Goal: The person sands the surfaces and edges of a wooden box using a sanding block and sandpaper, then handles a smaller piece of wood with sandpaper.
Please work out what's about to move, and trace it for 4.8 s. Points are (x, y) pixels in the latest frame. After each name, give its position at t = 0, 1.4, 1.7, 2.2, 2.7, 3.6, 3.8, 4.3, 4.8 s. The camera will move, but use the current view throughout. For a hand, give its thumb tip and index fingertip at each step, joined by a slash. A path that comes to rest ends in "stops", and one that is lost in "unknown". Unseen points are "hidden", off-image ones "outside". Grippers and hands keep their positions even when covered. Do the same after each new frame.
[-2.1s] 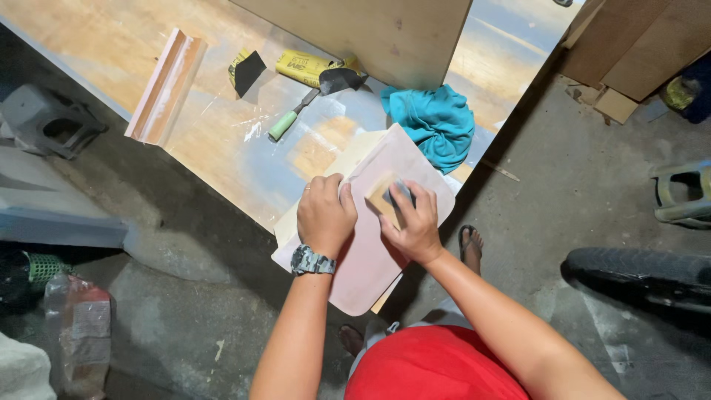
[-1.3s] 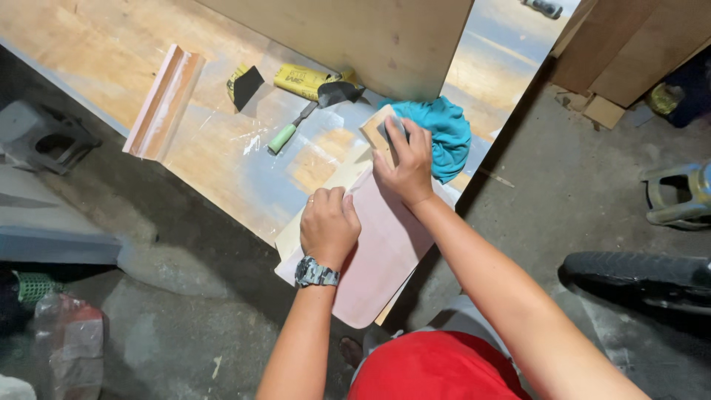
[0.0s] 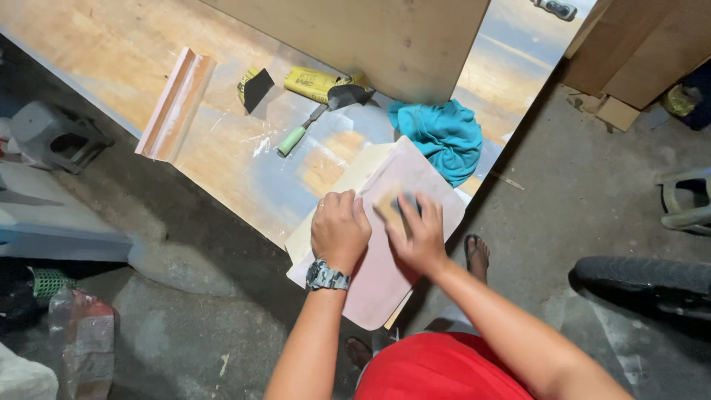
pale pink and cream wooden box: (375, 227) (374, 226) (368, 231) (361, 225) (363, 217) (366, 219) (368, 221) (372, 221) (374, 218)
wooden sanding block with sandpaper: (396, 209) (390, 223) (386, 156) (367, 249) (360, 258) (355, 245) (356, 240) (366, 256) (363, 266)
left hand: (359, 200)/(353, 195) (355, 197)/(354, 194) (336, 241)/(321, 233) (339, 279)/(319, 228) (345, 276)/(322, 226) (343, 286)/(321, 227) stops
right hand: (386, 224)/(398, 196) (378, 243)/(388, 211) (377, 172)/(391, 140) (359, 261)/(372, 233) (352, 276)/(365, 246) (349, 260)/(361, 232) (348, 251)/(359, 224) (358, 269)/(369, 240) (354, 284)/(366, 253)

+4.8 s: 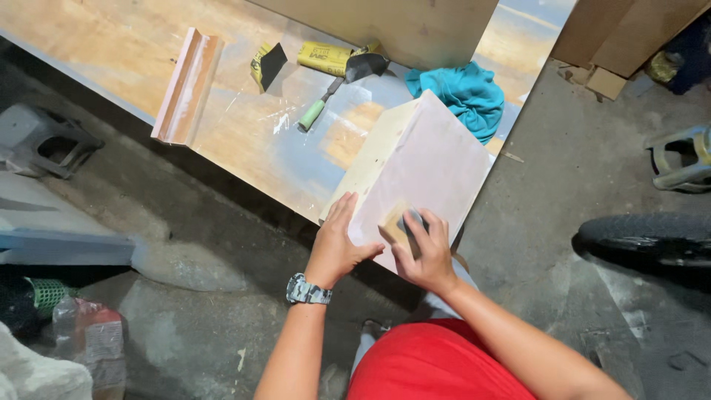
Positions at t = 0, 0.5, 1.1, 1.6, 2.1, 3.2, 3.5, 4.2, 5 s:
wooden sanding block with sandpaper: (401, 227) (402, 227) (396, 213) (399, 222) (394, 223) (395, 210) (386, 177) (406, 235) (362, 178)
right hand: (392, 246)/(404, 214) (395, 249)/(407, 217) (390, 231)/(399, 201) (390, 241)/(404, 208) (388, 242)/(399, 211) (389, 226)/(398, 194) (380, 197)/(390, 164) (403, 254)/(411, 222) (358, 195)/(362, 161)

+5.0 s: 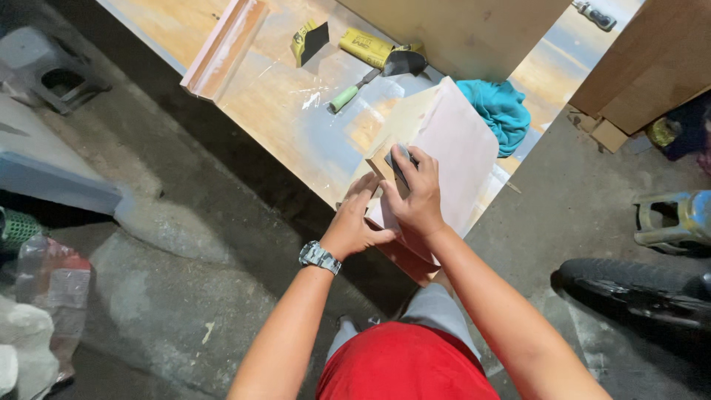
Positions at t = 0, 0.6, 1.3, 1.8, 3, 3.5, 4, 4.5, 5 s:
wooden sanding block with sandpaper: (389, 166) (393, 152) (410, 231) (409, 230) (379, 171) (390, 155) (411, 136) (412, 135) (407, 140)
left hand: (397, 237)/(380, 177) (399, 243)/(382, 175) (359, 199)/(371, 167) (361, 196)/(371, 166) (366, 204)/(377, 165) (366, 196)/(373, 167) (362, 192)/(373, 166) stops
right hand: (381, 182)/(393, 149) (386, 169)/(398, 136) (398, 249)/(411, 218) (398, 249)/(409, 219) (369, 187)/(382, 154) (378, 170)/(394, 140) (399, 147)/(422, 120) (400, 145)/(422, 117) (395, 150)/(421, 124)

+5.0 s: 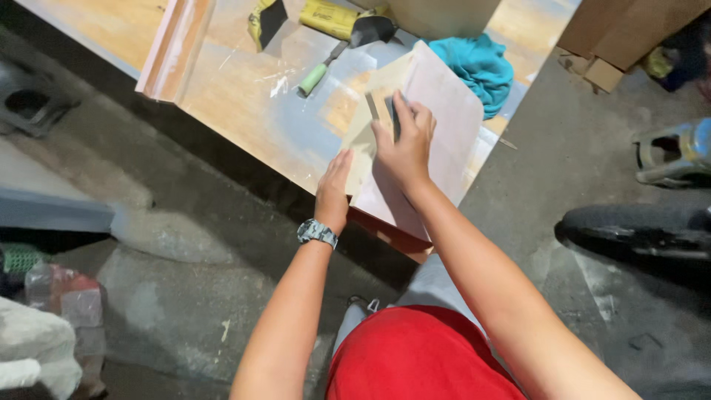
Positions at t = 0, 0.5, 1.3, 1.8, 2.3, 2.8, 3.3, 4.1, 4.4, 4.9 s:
wooden sanding block with sandpaper: (384, 113) (389, 121) (375, 203) (376, 195) (370, 191) (377, 179) (373, 188) (398, 130) (367, 195) (375, 173)
left hand: (345, 172)/(353, 147) (344, 173)/(354, 146) (351, 188)/(356, 149) (342, 190)/(356, 146) (341, 186)/(356, 150) (341, 188)/(355, 150) (350, 186)/(353, 150) (341, 187)/(354, 150) stops
right hand: (373, 126)/(396, 94) (378, 135)/(398, 105) (363, 220)/(384, 187) (362, 202)/(389, 178) (355, 201)/(382, 178) (362, 187)/(389, 164) (356, 195)/(382, 173) (383, 133)/(408, 118) (352, 203)/(378, 182) (360, 179)/(384, 159)

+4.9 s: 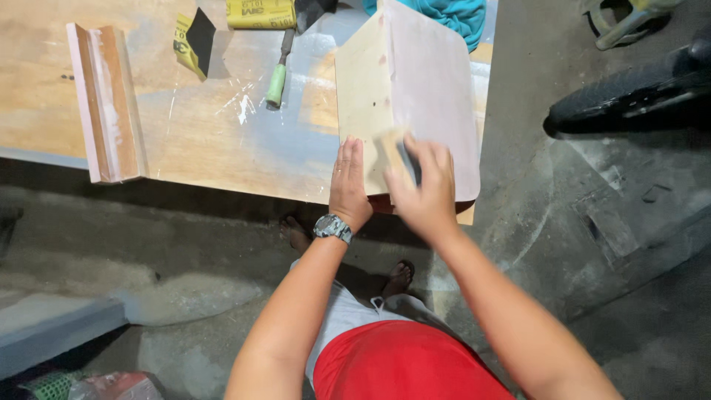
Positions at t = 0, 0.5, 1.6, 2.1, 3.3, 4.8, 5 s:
wooden sanding block with sandpaper: (401, 158) (400, 122) (407, 151) (402, 138) (398, 160) (400, 139) (389, 49)
left hand: (360, 179)/(358, 142) (355, 192)/(356, 144) (359, 202)/(353, 147) (357, 194)/(352, 147) (359, 203)/(354, 148) (357, 198)/(355, 148) (356, 195)/(355, 145)
right hand: (388, 171)/(404, 139) (385, 137)/(406, 107) (398, 163)/(412, 133) (390, 154)/(408, 125) (389, 173)/(408, 141) (388, 154)/(403, 124) (376, 63)/(394, 41)

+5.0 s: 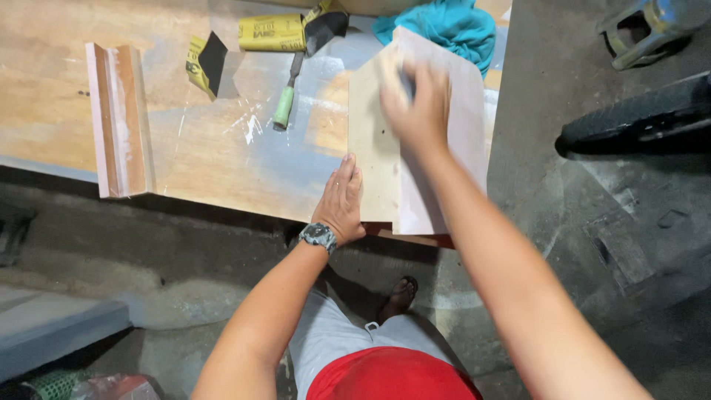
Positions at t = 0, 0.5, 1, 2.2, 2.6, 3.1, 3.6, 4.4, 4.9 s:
wooden sanding block with sandpaper: (396, 78) (404, 126) (415, 175) (451, 111) (446, 164) (450, 190) (447, 197) (424, 183) (406, 189)
right hand: (382, 92)/(401, 71) (397, 136)/(412, 115) (409, 181)/(422, 162) (435, 121)/(460, 107) (430, 173)/(449, 158) (438, 199)/(455, 185) (433, 205)/(454, 188) (413, 202)/(428, 169) (399, 212)/(412, 177)

